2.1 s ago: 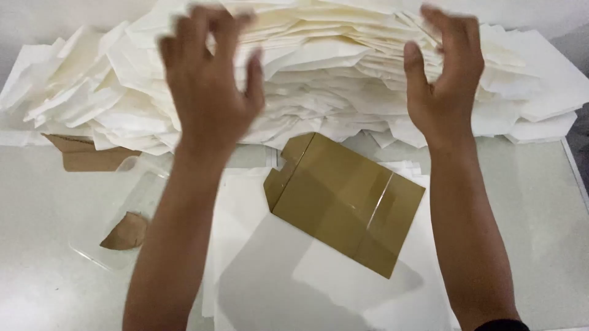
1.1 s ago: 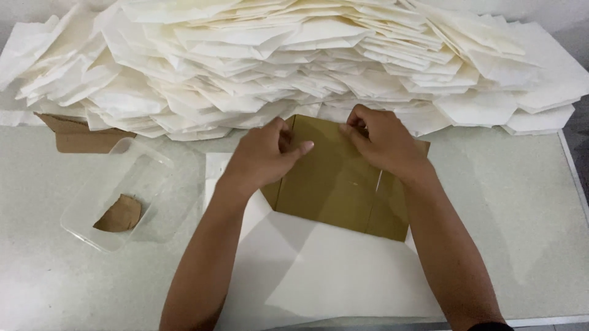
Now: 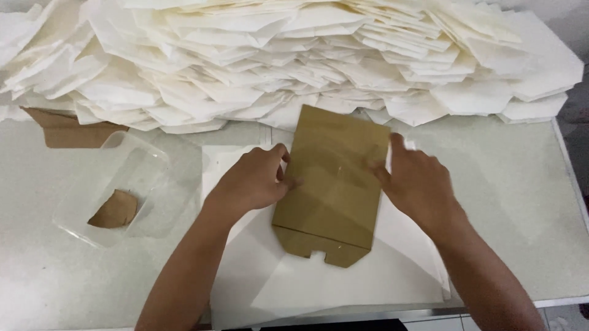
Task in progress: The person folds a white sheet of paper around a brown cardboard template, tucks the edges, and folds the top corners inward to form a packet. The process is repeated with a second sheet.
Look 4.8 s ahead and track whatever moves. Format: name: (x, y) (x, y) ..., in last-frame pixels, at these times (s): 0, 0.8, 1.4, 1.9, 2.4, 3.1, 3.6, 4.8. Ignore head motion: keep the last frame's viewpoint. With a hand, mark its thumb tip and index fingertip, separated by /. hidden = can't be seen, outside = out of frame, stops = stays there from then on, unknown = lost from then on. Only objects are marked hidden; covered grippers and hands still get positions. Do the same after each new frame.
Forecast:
brown cardboard template: (332, 184) (317, 199) (322, 180) (334, 173) (323, 178) (321, 174) stops
left hand: (289, 185)/(285, 165) (241, 183)/(269, 182) (260, 199)/(229, 159) (236, 168)/(236, 174) (246, 156)/(242, 160) (251, 153)/(247, 151) (248, 162)/(251, 157) (242, 165)/(237, 157)
right hand: (378, 170)/(393, 141) (381, 207)/(378, 160) (388, 132)/(399, 138) (414, 128)/(411, 120) (385, 128)/(377, 120) (382, 123)/(382, 122) (375, 113)/(379, 118) (373, 105)/(372, 103)

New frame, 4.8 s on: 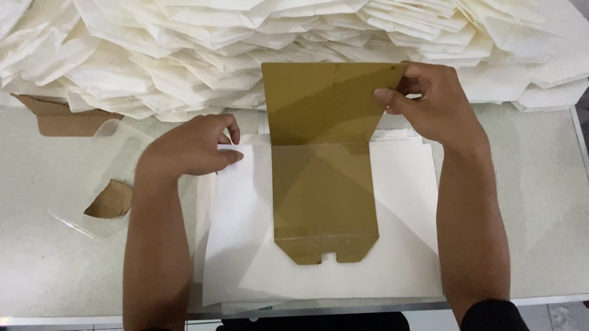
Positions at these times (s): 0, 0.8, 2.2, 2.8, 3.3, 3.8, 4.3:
brown cardboard template: (323, 165) (328, 161) (335, 161) (336, 160) (336, 162) (338, 158) (329, 140)
white paper sheet: (318, 271) (311, 239) (321, 225) (321, 228) (321, 227) (325, 231) (326, 231)
left hand: (238, 155)/(233, 146) (308, 214)/(318, 188) (333, 226)/(335, 189) (328, 204)/(336, 178) (318, 230)/(328, 185) (327, 222)/(336, 178) (328, 222)/(330, 172)
right hand: (377, 92)/(377, 90) (372, 92)/(368, 86) (374, 88)/(371, 85) (374, 89)/(371, 86) (376, 92)/(371, 86) (374, 89)/(371, 85) (375, 141)/(380, 127)

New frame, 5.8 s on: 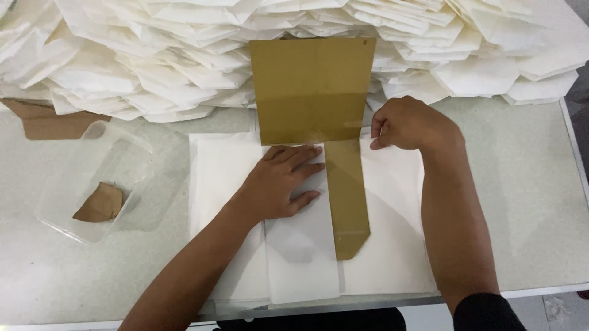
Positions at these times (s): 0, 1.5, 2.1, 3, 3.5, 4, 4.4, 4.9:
brown cardboard template: (322, 136) (322, 136) (307, 126) (313, 147) (318, 172) (314, 173) (313, 172) (309, 168)
white paper sheet: (324, 222) (322, 223) (321, 221) (326, 226) (330, 254) (335, 259) (332, 250) (325, 265)
left hand: (316, 194)/(322, 170) (307, 189)/(313, 170) (307, 186)/(319, 177) (309, 201)/(319, 195) (305, 218)/(317, 205) (318, 252)/(323, 227) (338, 304)/(343, 277) (316, 234)/(315, 201)
right hand: (378, 146)/(380, 142) (316, 148)/(315, 149) (333, 129)/(355, 129) (382, 161)/(363, 135) (396, 193)/(360, 129) (358, 156)/(360, 136) (357, 158)/(361, 131) (340, 143)/(348, 123)

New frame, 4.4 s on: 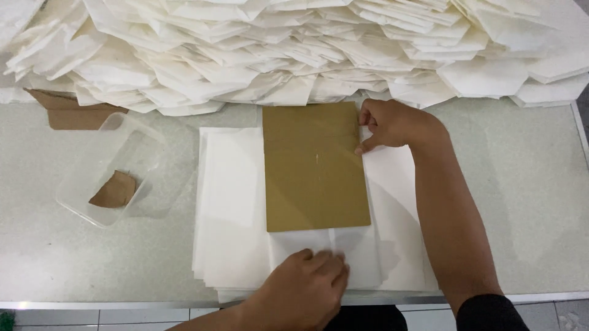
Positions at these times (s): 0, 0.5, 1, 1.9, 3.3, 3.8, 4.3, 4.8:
brown cardboard template: (316, 167) (312, 161) (291, 147) (336, 214) (320, 231) stops
white paper sheet: (331, 244) (324, 257) (371, 212) (344, 119) (314, 133) (318, 139) stops
left hand: (335, 296)/(341, 270) (317, 227)/(317, 195) (146, 127)/(176, 106) (286, 172)/(280, 175) (291, 173)/(272, 122) (308, 196)/(312, 164) (332, 210)/(342, 178) (316, 178)/(319, 152)
right hand: (360, 155)/(365, 128) (342, 138)/(351, 120) (328, 97)/(305, 84) (262, 248)/(264, 245) (277, 218)/(277, 203) (357, 151)/(364, 130) (360, 124)/(367, 116) (327, 121)/(330, 110)

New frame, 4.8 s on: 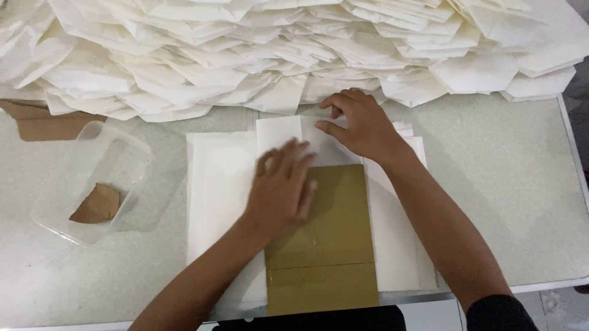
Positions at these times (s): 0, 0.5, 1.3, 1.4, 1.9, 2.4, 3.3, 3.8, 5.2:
brown cardboard template: (319, 239) (319, 239) (319, 239) (319, 239) (319, 239) (317, 227) stops
left hand: (312, 182)/(313, 155) (296, 173)/(294, 155) (289, 166)/(284, 148) (294, 167)/(284, 147) (292, 166)/(282, 148) (279, 160)/(277, 150) (310, 146)/(311, 122) (316, 134)/(312, 126) (286, 164)/(287, 155)
right hand: (320, 123)/(323, 111) (313, 120)/(316, 121) (332, 159)/(326, 138) (330, 162)/(325, 140) (330, 160)/(324, 143) (326, 148)/(332, 129) (331, 152)/(336, 131) (330, 152)/(336, 134) (335, 156)/(330, 145)

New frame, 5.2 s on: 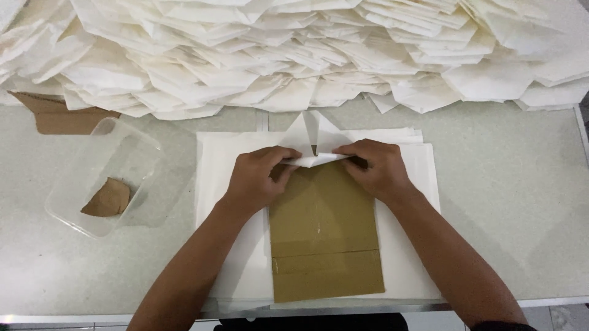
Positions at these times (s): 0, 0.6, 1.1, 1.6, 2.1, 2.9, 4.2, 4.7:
white paper sheet: (317, 143) (315, 147) (320, 157) (319, 155) (319, 157) (318, 154) (312, 168) (318, 166)
left hand: (294, 166)/(294, 157) (300, 168)/(310, 166) (301, 192)/(306, 167) (288, 168)/(302, 148) (289, 161)/(296, 130) (283, 193)/(289, 171) (300, 175)/(304, 148) (286, 137)/(291, 120)
right hand: (343, 160)/(338, 149) (340, 163)/(323, 159) (323, 187)/(309, 187) (318, 194)/(309, 192) (314, 209)/(309, 194) (317, 205)/(320, 201) (314, 180)/(315, 162) (315, 191)/(336, 149)

